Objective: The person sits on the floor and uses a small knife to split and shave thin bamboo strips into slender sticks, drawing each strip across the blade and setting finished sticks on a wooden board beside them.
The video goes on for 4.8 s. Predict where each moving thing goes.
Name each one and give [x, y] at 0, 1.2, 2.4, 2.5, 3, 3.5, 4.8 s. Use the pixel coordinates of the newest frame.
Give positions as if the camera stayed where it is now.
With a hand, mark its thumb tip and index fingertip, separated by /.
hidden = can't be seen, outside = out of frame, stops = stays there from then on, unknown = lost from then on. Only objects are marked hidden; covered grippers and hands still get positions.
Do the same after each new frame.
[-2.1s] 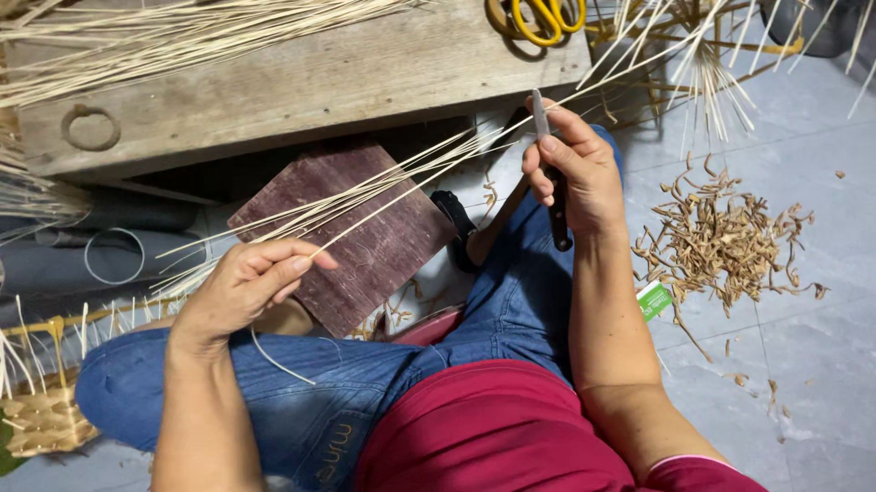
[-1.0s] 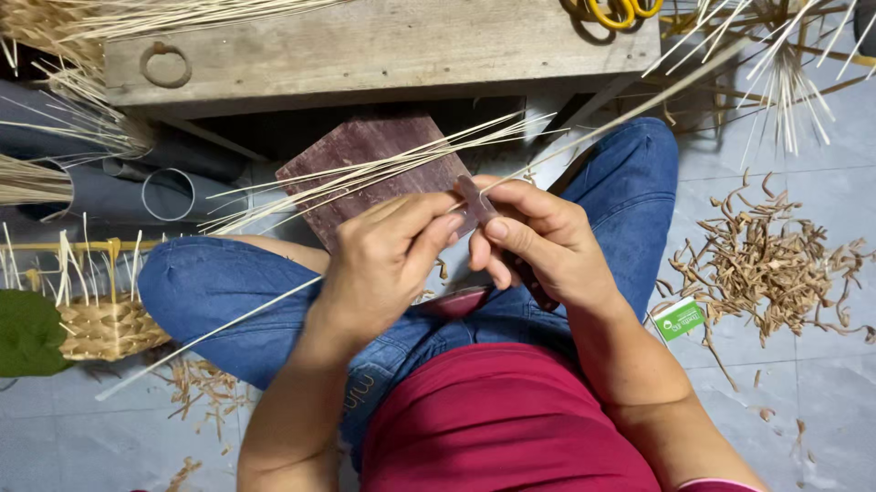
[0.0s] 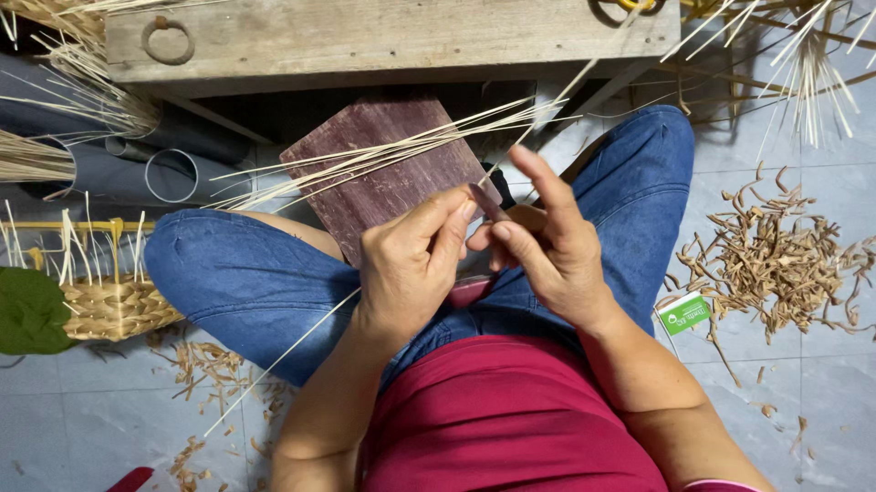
small black-handled knife: [512, 235] [735, 217] [641, 217] [575, 254] [561, 239] [554, 255] [556, 242]
thin bamboo strip: [445, 219] [427, 258] [403, 267] [410, 269] [398, 284] [406, 286] [416, 266]
left hand: [467, 205]/[471, 183] [451, 252]/[464, 236] [430, 251]/[443, 247] [446, 252]/[459, 245] [424, 274]/[440, 269] [437, 270]/[454, 267] [430, 260]/[448, 254]
right hand: [500, 227]/[521, 149] [776, 181]/[777, 165] [651, 176]/[641, 141] [568, 221]/[551, 179] [557, 211]/[535, 187] [549, 236]/[530, 191] [548, 222]/[524, 183]

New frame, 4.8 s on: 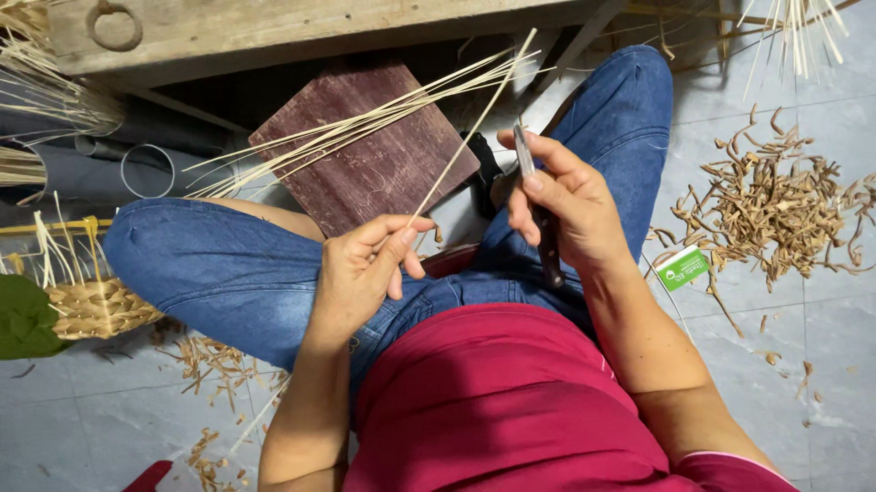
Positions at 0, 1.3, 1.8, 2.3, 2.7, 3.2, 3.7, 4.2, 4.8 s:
small black-handled knife: [537, 201] [508, 222] [515, 221] [692, 144] [518, 215] [540, 207] [550, 209] [496, 230] [550, 214]
thin bamboo strip: [397, 239] [411, 258] [459, 208] [447, 209] [463, 206] [471, 191] [460, 192] [474, 188] [474, 182]
left hand: [410, 231]/[428, 224] [435, 242]/[452, 235] [424, 239]/[440, 239] [394, 253]/[410, 251] [435, 234]/[451, 224] [419, 239]/[434, 232] [430, 226]/[445, 219] [433, 230]/[448, 225] [436, 224]/[450, 218]
right hand: [525, 181]/[499, 143] [506, 204]/[483, 165] [505, 201]/[485, 175] [715, 95]/[712, 68] [503, 194]/[484, 171] [526, 174]/[506, 158] [541, 183]/[521, 143] [485, 210]/[462, 191] [537, 185]/[517, 149]

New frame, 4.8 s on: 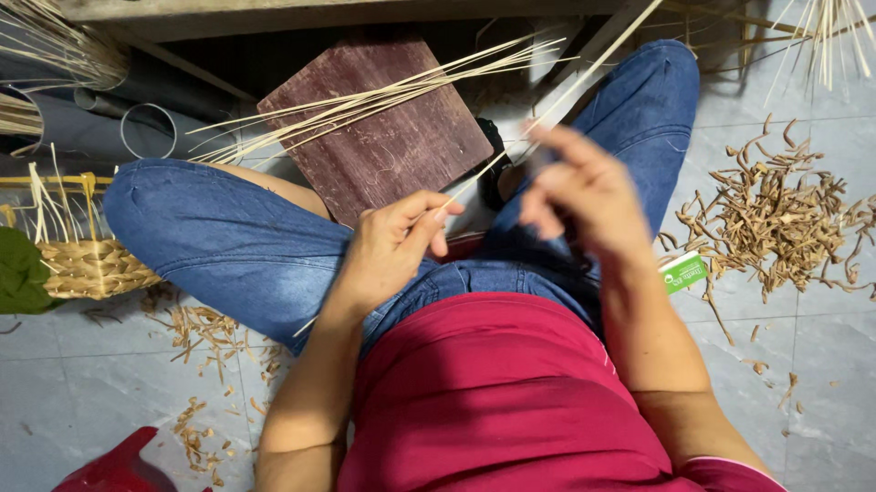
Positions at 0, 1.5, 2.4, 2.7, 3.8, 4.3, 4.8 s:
small black-handled knife: [558, 208] [539, 200] [516, 212] [505, 224] [576, 174] [497, 189] [469, 183]
thin bamboo strip: [486, 168] [527, 148] [526, 149] [531, 148] [550, 133] [517, 118] [550, 80]
left hand: [444, 208]/[459, 203] [436, 220]/[451, 216] [441, 217]/[457, 214] [441, 218]/[455, 215] [409, 227]/[423, 229] [363, 221]/[379, 221] [346, 206]/[359, 206]
right hand: [549, 177]/[531, 138] [527, 175]/[505, 153] [515, 187]/[491, 161] [497, 207]/[472, 183] [568, 140]/[552, 115] [485, 164]/[466, 142] [468, 164]/[447, 136]

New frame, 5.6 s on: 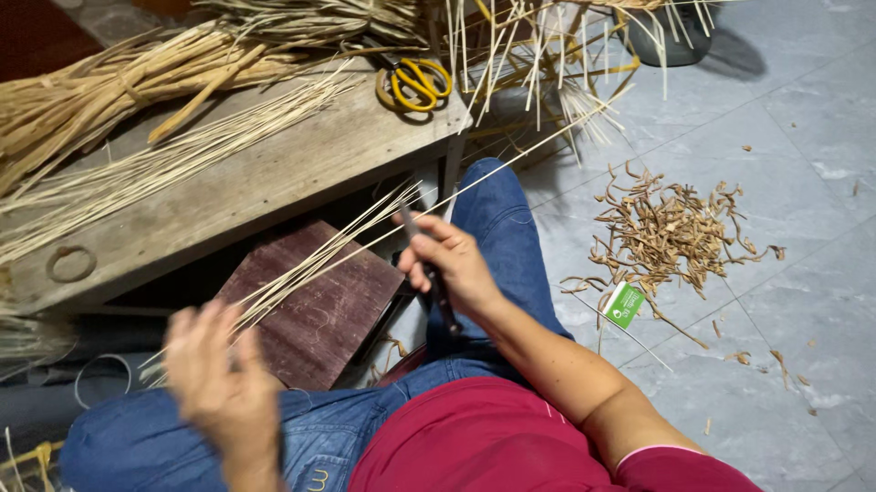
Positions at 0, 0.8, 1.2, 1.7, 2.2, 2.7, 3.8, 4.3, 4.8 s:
small black-handled knife: [428, 269] [451, 251] [479, 234] [529, 218] [492, 237] [488, 246] [303, 131] [300, 102] [374, 126]
thin bamboo strip: [418, 219] [308, 308] [273, 315] [232, 266] [305, 258] hidden hidden hidden hidden
left hand: [248, 326]/[235, 308] [295, 321]/[296, 308] [250, 332]/[251, 317] [182, 317]/[184, 311] [275, 276]/[283, 270] [291, 276]/[295, 275] [377, 263]/[380, 256] [373, 255]/[374, 250] [344, 192]/[333, 181]
right hand: [418, 239]/[400, 221] [440, 223]/[423, 208] [471, 202]/[457, 186] [530, 182]/[521, 166] [482, 208]/[469, 196] [472, 220]/[458, 215] [281, 125]/[277, 116] [274, 105]/[276, 104] [352, 140]/[357, 140]

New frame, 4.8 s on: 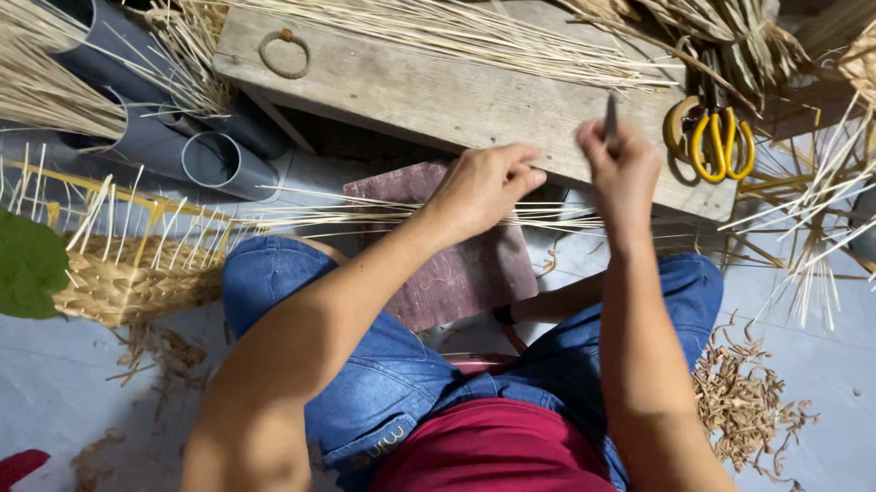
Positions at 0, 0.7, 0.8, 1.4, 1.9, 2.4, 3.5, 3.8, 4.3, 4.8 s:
small black-handled knife: [613, 137] [549, 315] [534, 325] [534, 326] [516, 355] [582, 347] [562, 368] [568, 353] [698, 353] [529, 362]
thin bamboo strip: hidden [497, 179] [488, 177] [477, 265] [506, 312] [490, 336] [444, 329] [454, 341] [421, 330] [504, 327]
left hand: [540, 175]/[534, 153] [492, 120]/[507, 113] [492, 119]/[508, 112] [471, 272]/[486, 269] [462, 338]/[475, 334] [436, 358]/[447, 354] [402, 354]/[415, 348] [401, 363]/[412, 357] [383, 357]/[395, 351] [446, 358]/[455, 355]
right hand: [582, 131]/[585, 134] [546, 273]/[523, 262] [535, 295]/[517, 280] [529, 311]/[511, 290] [512, 340]/[497, 298] [585, 329]/[574, 287] [565, 366]/[565, 302] [569, 333]/[559, 294] [721, 334]/[728, 292] [522, 346]/[508, 311]

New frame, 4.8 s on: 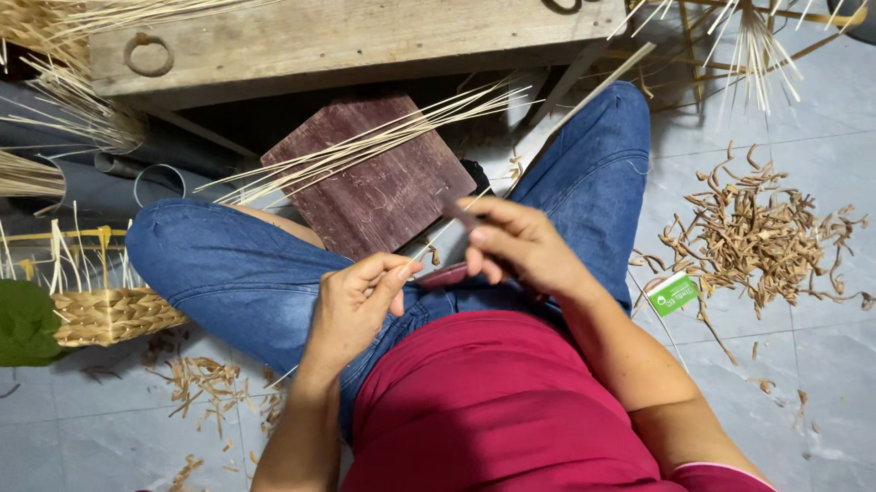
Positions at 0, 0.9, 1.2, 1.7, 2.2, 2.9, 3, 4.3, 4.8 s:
small black-handled knife: [490, 246] [512, 240] [496, 239] [641, 172] [477, 246] [558, 214] [518, 238] [544, 204] [530, 255]
thin bamboo strip: [452, 221] [446, 224] [447, 227] [430, 237] [439, 234] [405, 240] [409, 239] hidden hidden
left hand: [406, 268]/[418, 265] [405, 269]/[417, 263] [408, 270]/[419, 265] [377, 286]/[390, 281] [404, 268]/[418, 263] [376, 272]/[388, 266] [384, 266]/[397, 262] unknown
right hand: [476, 232]/[454, 208] [505, 231]/[487, 190] [485, 224]/[464, 201] [641, 143]/[637, 109] [467, 240]/[444, 217] [549, 187]/[533, 154] [507, 219]/[485, 183] [539, 180]/[519, 158] [520, 249]/[494, 233]

